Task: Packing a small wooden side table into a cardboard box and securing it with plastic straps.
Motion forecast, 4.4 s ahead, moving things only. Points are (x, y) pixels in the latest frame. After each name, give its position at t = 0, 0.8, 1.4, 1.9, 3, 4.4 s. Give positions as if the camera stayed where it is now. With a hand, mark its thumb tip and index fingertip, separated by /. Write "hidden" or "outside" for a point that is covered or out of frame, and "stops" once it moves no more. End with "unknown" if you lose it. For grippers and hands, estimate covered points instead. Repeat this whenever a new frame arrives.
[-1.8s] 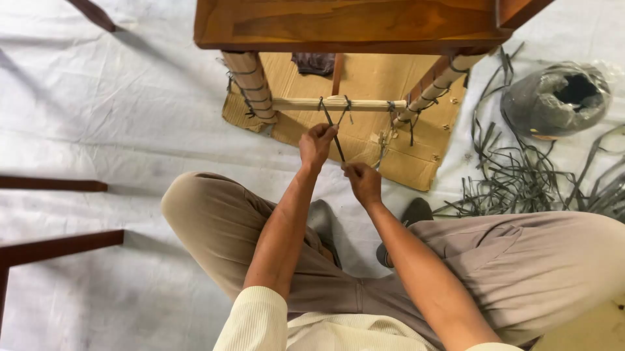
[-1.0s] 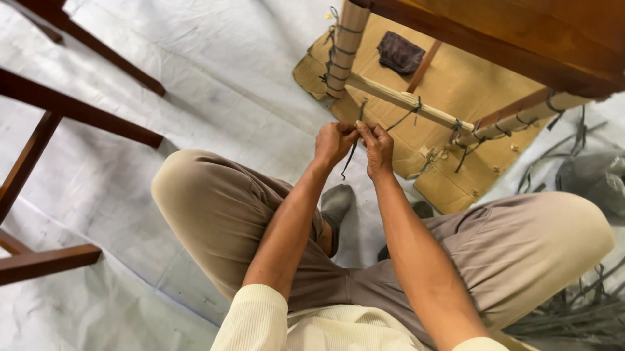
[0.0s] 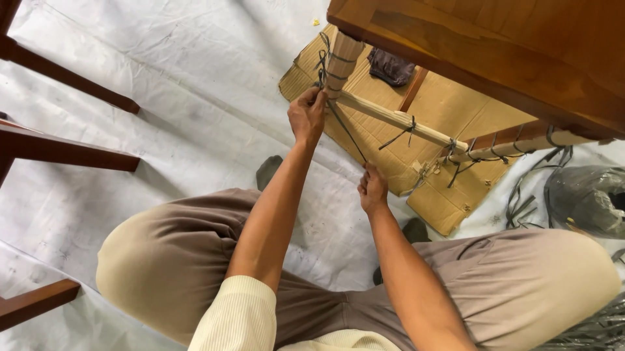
dark grey plastic strap: (345, 129) (365, 143) (356, 131) (358, 139) (380, 98) (374, 115)
left hand: (325, 89)/(323, 95) (368, 115)/(363, 117) (371, 93)/(368, 93) (375, 100)/(368, 101) (378, 99)/(374, 105) (381, 98)/(380, 99)
right hand: (369, 162)/(365, 167) (369, 144)/(366, 151) (360, 138)/(357, 142) (368, 122)/(367, 120) (386, 93)/(382, 100) (366, 121)/(365, 124)

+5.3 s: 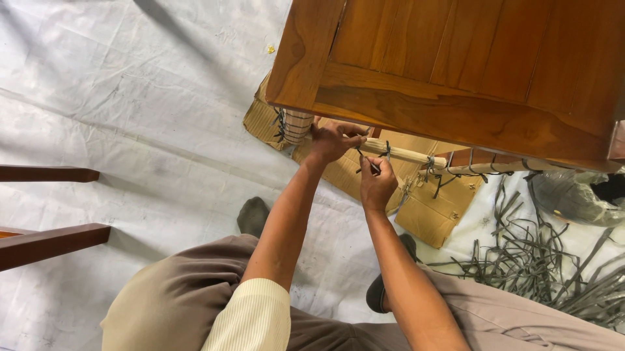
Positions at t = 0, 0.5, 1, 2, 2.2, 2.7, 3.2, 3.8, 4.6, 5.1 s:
dark grey plastic strap: (359, 152) (367, 142) (365, 142) (360, 143) stops
left hand: (366, 138)/(364, 133) (366, 140)/(364, 140) (364, 146)/(363, 140) (356, 131)/(354, 127) (363, 148)/(359, 142) (354, 133)/(350, 128) (355, 130)/(352, 128) (359, 136)/(356, 136) (358, 142)/(355, 142) (356, 141)/(355, 141)
right hand: (364, 157)/(368, 161) (363, 150)/(366, 149) (369, 138)/(371, 140) (366, 143)/(360, 148) (368, 142)/(362, 147) (364, 151)/(362, 155) (365, 156)/(360, 157) (360, 145)/(360, 141) stops

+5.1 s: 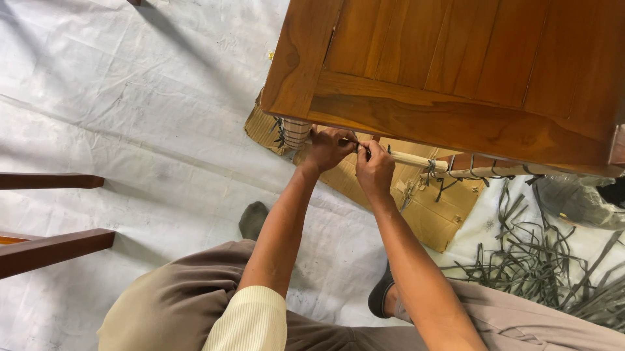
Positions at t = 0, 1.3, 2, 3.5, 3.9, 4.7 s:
left hand: (356, 144)/(355, 144) (355, 144)/(355, 142) (354, 142)/(353, 142) (358, 219)/(358, 214) (370, 231)/(370, 224) (438, 256)/(438, 252)
right hand: (361, 145)/(363, 144) (359, 144)/(358, 144) (359, 151)/(359, 153) (359, 230)/(361, 228) (366, 237)/(368, 234) (460, 271)/(460, 268)

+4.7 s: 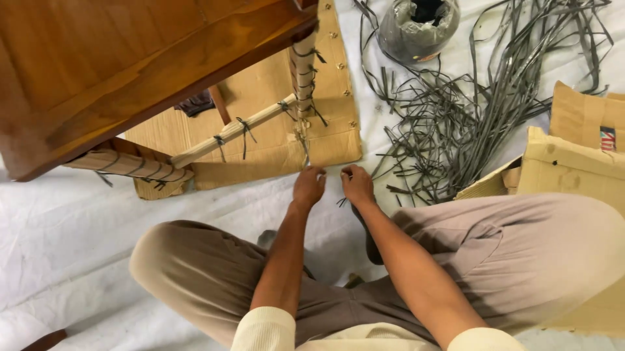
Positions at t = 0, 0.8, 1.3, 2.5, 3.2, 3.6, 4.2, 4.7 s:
dark grey plastic strap: hidden (375, 150) (302, 166) (171, 197) (186, 176) (185, 197) (196, 189) (156, 170)
left hand: (323, 176)/(323, 173) (319, 180)/(319, 178) (297, 150)/(300, 148) (165, 243)/(157, 248) (149, 189)/(141, 168) (179, 190)/(156, 163) (179, 166)/(177, 162) (144, 177)/(140, 168)
right hand: (343, 172)/(345, 170) (365, 162)/(369, 154) (304, 169)/(303, 162) (154, 174)/(164, 174) (183, 181)/(193, 180) (177, 180)/(178, 184) (181, 176)/(185, 178) (162, 170)/(167, 173)

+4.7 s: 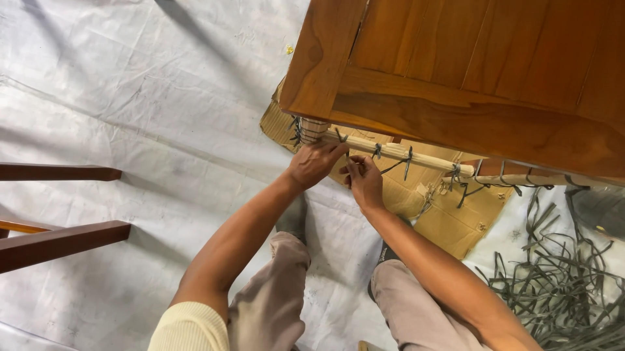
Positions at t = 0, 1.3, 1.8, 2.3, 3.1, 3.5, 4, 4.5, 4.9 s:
dark grey plastic strap: (348, 156) (341, 158) (344, 147) (348, 143) (343, 147) (344, 147) (343, 151) (346, 147) (345, 142)
left hand: (336, 155)/(343, 147) (340, 149)/(342, 140) (342, 154)/(342, 149) (341, 153)/(342, 149) (341, 155)/(340, 149) (331, 149)/(326, 150) (332, 143)/(335, 137) (326, 145)/(333, 138) (330, 146)/(334, 143)
right hand: (349, 159)/(347, 162) (341, 168)/(340, 161) (346, 153)/(347, 148) (351, 145)/(351, 147) (348, 153)/(348, 149) (350, 158)/(352, 157) (344, 157)/(343, 164) (352, 164)/(350, 162) (355, 145)/(350, 142)

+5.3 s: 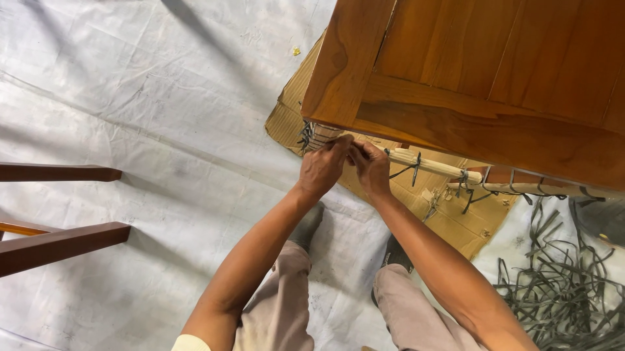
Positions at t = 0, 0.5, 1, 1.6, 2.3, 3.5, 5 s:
dark grey plastic strap: (352, 143) (352, 141) (349, 144) (349, 144) (352, 142) (351, 154) (357, 190)
left hand: (345, 148)/(349, 138) (340, 151)/(344, 146) (339, 150)/(342, 146) (340, 150)/(343, 142) (340, 152)/(347, 139) (338, 145)/(339, 142) (303, 49)/(315, 46)
right hand: (349, 147)/(345, 145) (351, 146)/(347, 149) (351, 142)/(350, 144) (351, 147)/(350, 144) (353, 149)/(349, 147) (350, 170)/(351, 171) outside

